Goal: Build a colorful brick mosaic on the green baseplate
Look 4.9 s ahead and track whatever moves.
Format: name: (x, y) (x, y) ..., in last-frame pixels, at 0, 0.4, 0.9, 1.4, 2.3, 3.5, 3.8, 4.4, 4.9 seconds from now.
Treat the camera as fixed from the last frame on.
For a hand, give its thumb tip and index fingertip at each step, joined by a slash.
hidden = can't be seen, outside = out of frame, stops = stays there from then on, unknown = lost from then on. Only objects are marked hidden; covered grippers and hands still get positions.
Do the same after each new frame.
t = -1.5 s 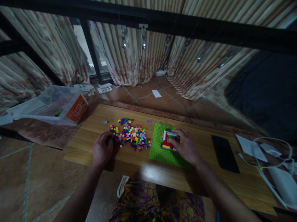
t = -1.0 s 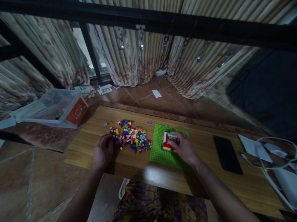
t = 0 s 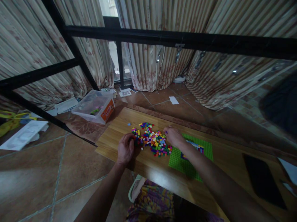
pile of colorful bricks: (152, 140) (149, 140) (146, 143) (146, 139) stops
left hand: (132, 140)/(135, 138) (132, 140)/(133, 135) (133, 125)/(132, 121) (138, 128)/(141, 124) (134, 128)/(135, 121) (131, 142)/(128, 135) (131, 142)/(129, 135) (133, 140)/(130, 135) (133, 140)/(130, 135)
right hand: (167, 135)/(163, 134) (160, 137)/(156, 138) (142, 129)/(141, 124) (154, 137)/(153, 129) (152, 155)/(162, 139) (164, 155)/(160, 152) (162, 142)/(157, 140) (159, 140)/(157, 139) (167, 140)/(162, 139)

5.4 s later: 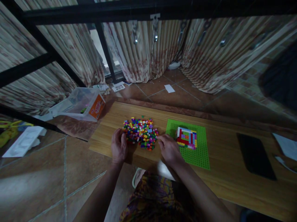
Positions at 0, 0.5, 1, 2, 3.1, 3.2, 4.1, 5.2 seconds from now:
small orange brick: hidden hidden (186, 156) (188, 144) hidden hidden hidden (165, 147)
left hand: (124, 135)/(122, 130) (125, 135)/(123, 130) (124, 134)/(122, 129) (125, 134)/(123, 130) (125, 134)/(124, 130) (125, 134)/(124, 130) (125, 135)/(124, 130) (153, 149)/(156, 150)
right hand: (161, 141)/(155, 140) (156, 141)/(153, 143) (188, 158)/(184, 156) (189, 146)/(186, 145) (194, 148)/(194, 144) (200, 148)/(201, 143) (176, 144)/(171, 137) (165, 149)/(164, 147)

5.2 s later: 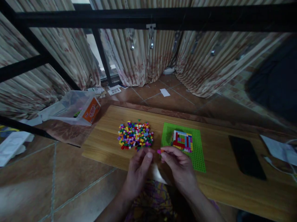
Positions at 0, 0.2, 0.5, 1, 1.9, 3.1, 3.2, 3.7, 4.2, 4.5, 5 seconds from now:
small orange brick: (162, 151) (167, 159) (176, 170) (196, 158) (185, 148) (183, 147) (183, 147) hidden hidden hidden hidden
small magenta brick: (159, 152) (165, 158) hidden hidden hidden hidden hidden (156, 143) (154, 143) (162, 155) (188, 147)
left hand: (150, 154)/(153, 155) (167, 157)/(167, 169) (175, 168)/(168, 180) (164, 161)/(163, 162) (158, 152)/(161, 147) (157, 151)/(159, 149) (157, 151)/(159, 149) (147, 159)/(150, 156) (145, 157)/(147, 155) (145, 156)/(147, 153) (146, 155)/(146, 152)
right hand: (162, 154)/(160, 151) (169, 161)/(167, 158) (177, 172)/(174, 173) (198, 161)/(195, 157) (188, 151)/(184, 150) (183, 147)/(186, 149) (183, 147)/(186, 148) (176, 152)/(174, 152) (157, 143)/(154, 145) (163, 157)/(161, 158) (191, 152)/(187, 150)

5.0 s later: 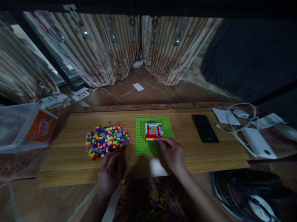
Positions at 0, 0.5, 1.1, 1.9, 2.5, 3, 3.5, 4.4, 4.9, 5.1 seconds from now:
small magenta brick: hidden hidden hidden hidden hidden hidden (127, 145) (158, 138) stops
right hand: (161, 142)/(158, 140) (160, 140)/(157, 137) (164, 137)/(169, 135) (158, 138)/(162, 135) (136, 149)/(133, 148) (129, 147)/(127, 149) (130, 150)/(126, 151) (161, 140)/(157, 138) (163, 141)/(161, 137) (165, 139)/(165, 136)

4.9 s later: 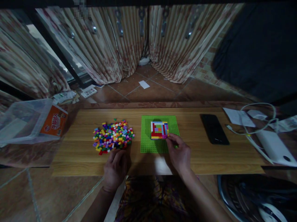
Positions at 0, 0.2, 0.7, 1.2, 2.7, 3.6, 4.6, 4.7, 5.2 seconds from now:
small magenta brick: hidden hidden hidden hidden (148, 147) (165, 137) stops
right hand: (168, 139)/(167, 136) (171, 138)/(171, 135) (166, 135)/(168, 135) (169, 135)/(172, 134) (149, 150)/(146, 150) (167, 137)/(168, 137) (174, 138)/(175, 138) (170, 141)/(171, 140) (141, 156)/(138, 156)

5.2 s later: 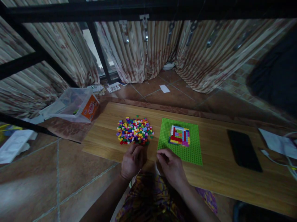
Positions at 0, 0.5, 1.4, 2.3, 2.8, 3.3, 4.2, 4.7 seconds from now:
small pink brick: hidden (150, 134) (187, 142) (187, 143) (185, 143) (185, 143) hidden hidden
small red brick: hidden hidden hidden hidden hidden hidden (169, 140) (177, 127)
right hand: (160, 155)/(156, 154) (152, 137)/(149, 138) (191, 146)/(188, 144) (190, 144)/(190, 143) (193, 147)/(192, 146) (152, 147)/(149, 145) (171, 147)/(168, 143) (180, 129)/(175, 128)

